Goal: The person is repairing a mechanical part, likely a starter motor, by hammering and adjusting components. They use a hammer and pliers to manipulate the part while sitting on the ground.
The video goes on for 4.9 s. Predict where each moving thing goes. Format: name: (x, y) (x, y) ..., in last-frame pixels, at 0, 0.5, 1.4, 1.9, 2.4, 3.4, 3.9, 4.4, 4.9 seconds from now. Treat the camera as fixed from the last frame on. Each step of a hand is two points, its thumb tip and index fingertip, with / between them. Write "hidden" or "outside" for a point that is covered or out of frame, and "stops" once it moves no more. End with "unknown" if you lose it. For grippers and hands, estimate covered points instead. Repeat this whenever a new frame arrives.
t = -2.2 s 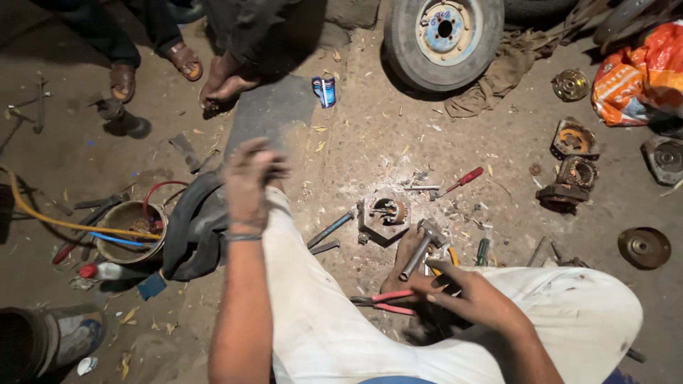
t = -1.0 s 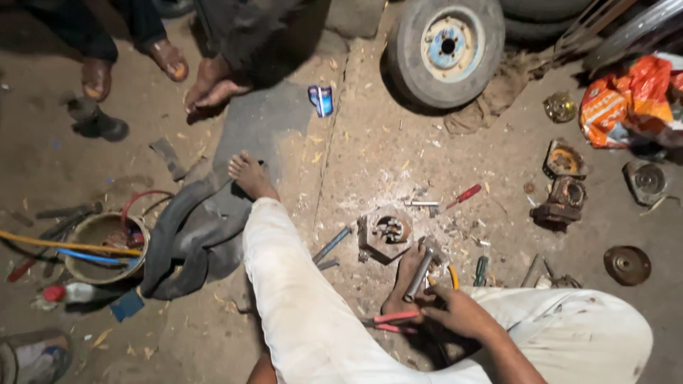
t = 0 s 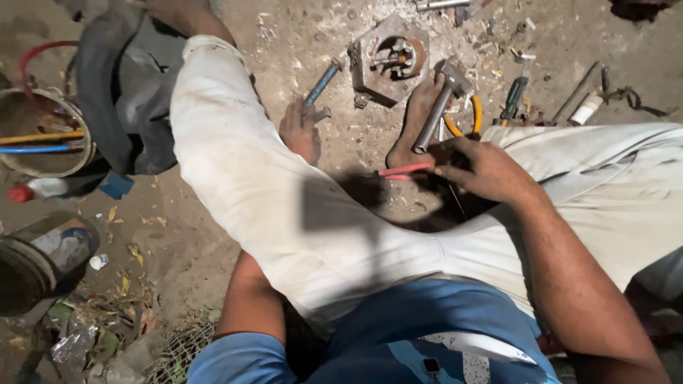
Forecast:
blue chisel: (319, 87) (321, 88) (337, 108) stops
left hand: (312, 125)/(312, 104) (317, 118)/(313, 109) (324, 179)/(320, 167) (312, 185)/(303, 175) (289, 214)/(277, 207) (263, 217)/(250, 219) (268, 191)/(253, 193) (257, 205)/(248, 214) (114, 284)/(91, 252)
right hand: (441, 173)/(448, 153) (444, 166)/(454, 148) outside (586, 131)/(591, 133) (473, 166)/(477, 167) (472, 192)/(470, 181) (477, 142)/(481, 133) (471, 120)/(476, 112) (469, 133)/(475, 125)

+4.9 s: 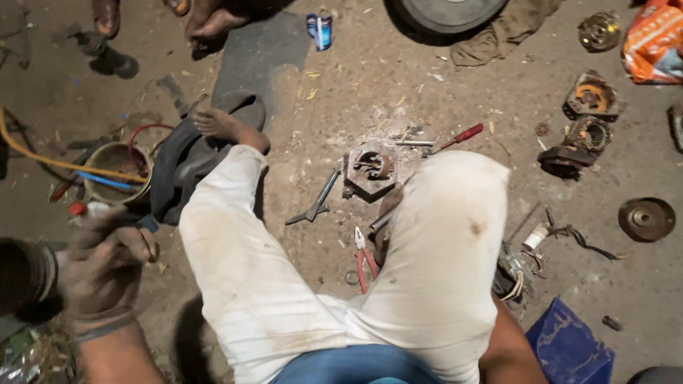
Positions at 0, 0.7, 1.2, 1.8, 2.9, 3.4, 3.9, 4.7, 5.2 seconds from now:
long dark steel chisel: hidden hidden hidden (648, 264) (544, 189) (532, 188) (526, 189) (534, 192) (466, 173)
left hand: (123, 240)/(121, 218) (202, 253)/(190, 233) (203, 292)/(192, 273) (301, 309)/(300, 282) (383, 172)/(382, 157) (386, 159)/(379, 148) (376, 170)/(366, 163) (373, 201)/(374, 198) (455, 190)/(463, 166)
right hand: (439, 247)/(445, 241) (434, 236)/(441, 229) (414, 271)/(420, 261) (616, 249)/(633, 245) (582, 167)/(571, 169) (569, 170)/(561, 174) (560, 168)/(559, 169) (565, 174)/(564, 175) (471, 170)/(480, 168)

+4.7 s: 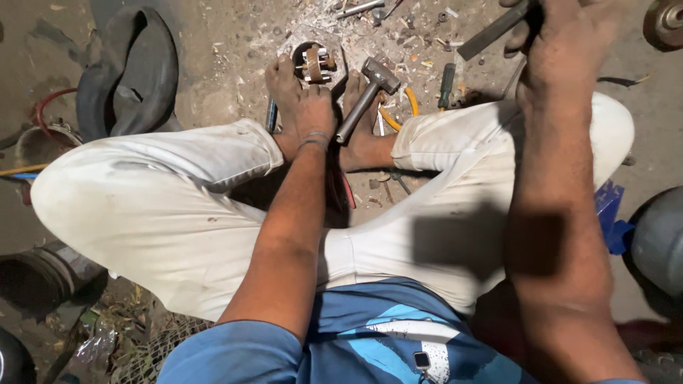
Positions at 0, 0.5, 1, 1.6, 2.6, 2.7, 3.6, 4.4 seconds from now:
steel hammer with metal handle: (366, 98) (366, 98) (366, 98) (368, 106) hidden hidden (410, 109) (431, 28)
long dark steel chisel: (502, 26) (407, 27) (283, 45) (297, 54) (381, 62) (380, 62) (377, 49) (370, 41)
left hand: (327, 98)/(327, 93) (404, 56)/(406, 17) (314, 38)/(306, 35) (320, 51)/(313, 51) (401, 67)/(405, 54) (400, 65)/(403, 53) (399, 49)/(398, 30) (384, 39)/(388, 27)
right hand: outside (406, 23)/(418, 14) (395, 16)/(404, 13) (369, 92)/(384, 82) (359, 88)/(367, 91) (360, 84)/(365, 89) (398, 59)/(395, 68) (406, 67)/(420, 68)

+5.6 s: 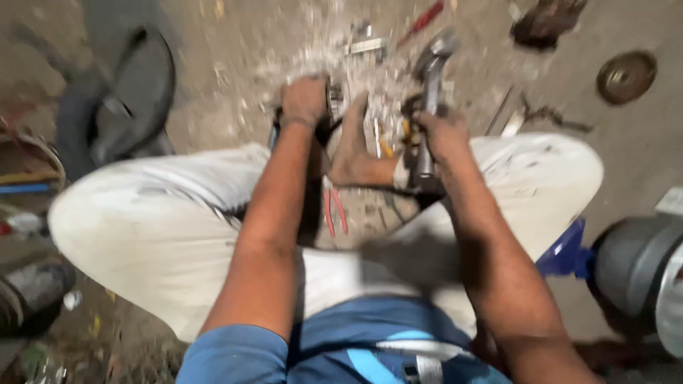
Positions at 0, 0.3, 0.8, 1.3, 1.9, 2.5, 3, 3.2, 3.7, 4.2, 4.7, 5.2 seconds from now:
steel hammer with metal handle: (431, 91) (411, 108) (386, 132) stops
long dark steel chisel: (332, 76) (321, 75) (270, 2) (213, 61) (198, 83) (232, 66) (261, 61) (288, 79) (328, 108) (334, 103) (333, 95) (329, 99)
small rusty motor core with shaft: (332, 99) (321, 75) outside (214, 38) (206, 58) (232, 51) (265, 57) (292, 72) (338, 94) (338, 96) (340, 102) (341, 104)
large hexagonal metal nut: (321, 92) (321, 92) (321, 92) (312, 91) (324, 97) (326, 109) (326, 109) (326, 109) hidden hidden hidden hidden
left hand: (320, 91)/(323, 86) (330, 91)/(322, 63) (290, 36)/outside (239, 84)/(192, 11) (227, 100)/(184, 47) (253, 88)/(218, 30) (281, 87)/(257, 36) (298, 90)/(284, 64) (343, 99)/(342, 87) (338, 106)/(339, 85) (338, 112)/(337, 92) (345, 113)/(330, 93)
right hand: (417, 113)/(418, 114) (400, 99)/(397, 106) (343, 129)/(353, 117) (321, 107)/(315, 83) (320, 118)/(325, 116) (346, 81)/(361, 65) (436, 107)/(445, 86) (481, 102)/(492, 92) (474, 87)/(474, 91) (463, 93)/(464, 95) (423, 106)/(431, 108) (424, 113)/(432, 114)

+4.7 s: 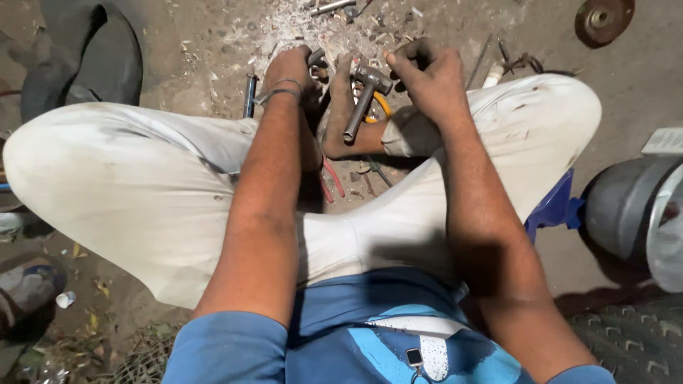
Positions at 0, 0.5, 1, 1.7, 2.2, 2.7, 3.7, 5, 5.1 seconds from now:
long dark steel chisel: (305, 64) (302, 68) (289, 55) (246, 46) (265, 69) (241, 55) (248, 49) (301, 100) (298, 104)
small rusty motor core with shaft: (313, 70) (314, 72) (305, 69) (270, 43) (255, 47) (247, 57) (253, 54) (305, 89) (304, 87)
large hexagonal metal nut: hidden hidden hidden (300, 72) (305, 72) (312, 92) stops
left hand: (312, 81)/(309, 60) (319, 82)/(302, 63) (313, 67)/(291, 58) (258, 42)/(250, 45) (276, 64)/(264, 68) (249, 50)/(239, 50) (269, 64)/(243, 30) (317, 105)/(308, 71) (317, 106)/(311, 72)
right hand: (393, 58)/(402, 61) (395, 65)/(403, 67) (348, 74)/(367, 71) (288, 107)/(298, 79) (291, 90)/(294, 80) (300, 119)/(304, 102) (390, 104)/(399, 94) (420, 82)/(428, 74) (416, 83)/(424, 76)

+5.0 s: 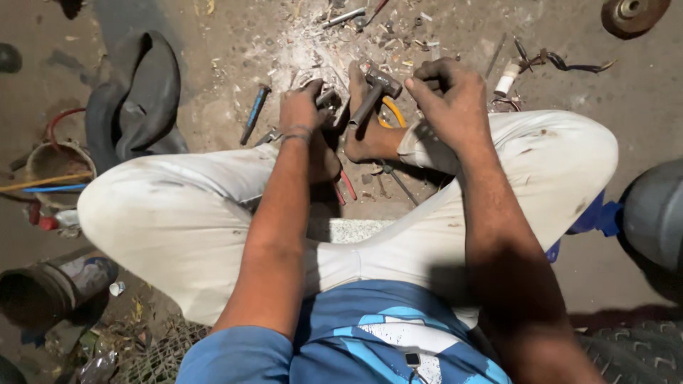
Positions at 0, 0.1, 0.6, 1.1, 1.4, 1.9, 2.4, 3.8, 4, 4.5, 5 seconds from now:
steel hammer with metal handle: (370, 99) (370, 99) (370, 99) (379, 98) (381, 96) (392, 42) (453, 113) (454, 114) (455, 114) (450, 113) (447, 113)
long dark steel chisel: (312, 107) (310, 110) (311, 112) (317, 104) (316, 92) (341, 66) (375, 89) (376, 81) stops
left hand: (327, 110)/(318, 79) (328, 112)/(321, 80) (321, 94)/(321, 76) (328, 98)/(325, 81) (318, 91)/(315, 87) (355, 62)/(350, 59) (394, 95)/(398, 89) (396, 77)/(397, 69) (397, 78)/(397, 68) (395, 75)/(403, 63) (399, 76)/(402, 66)
right hand: (409, 82)/(419, 74) (406, 83)/(415, 76) (380, 107)/(399, 102) (363, 103)/(382, 108) (360, 101)/(376, 108) (376, 60)/(380, 63) (421, 122)/(434, 132) (436, 116)/(438, 128) (436, 116)/(437, 125) (428, 118)/(427, 121) (425, 117)/(431, 125)

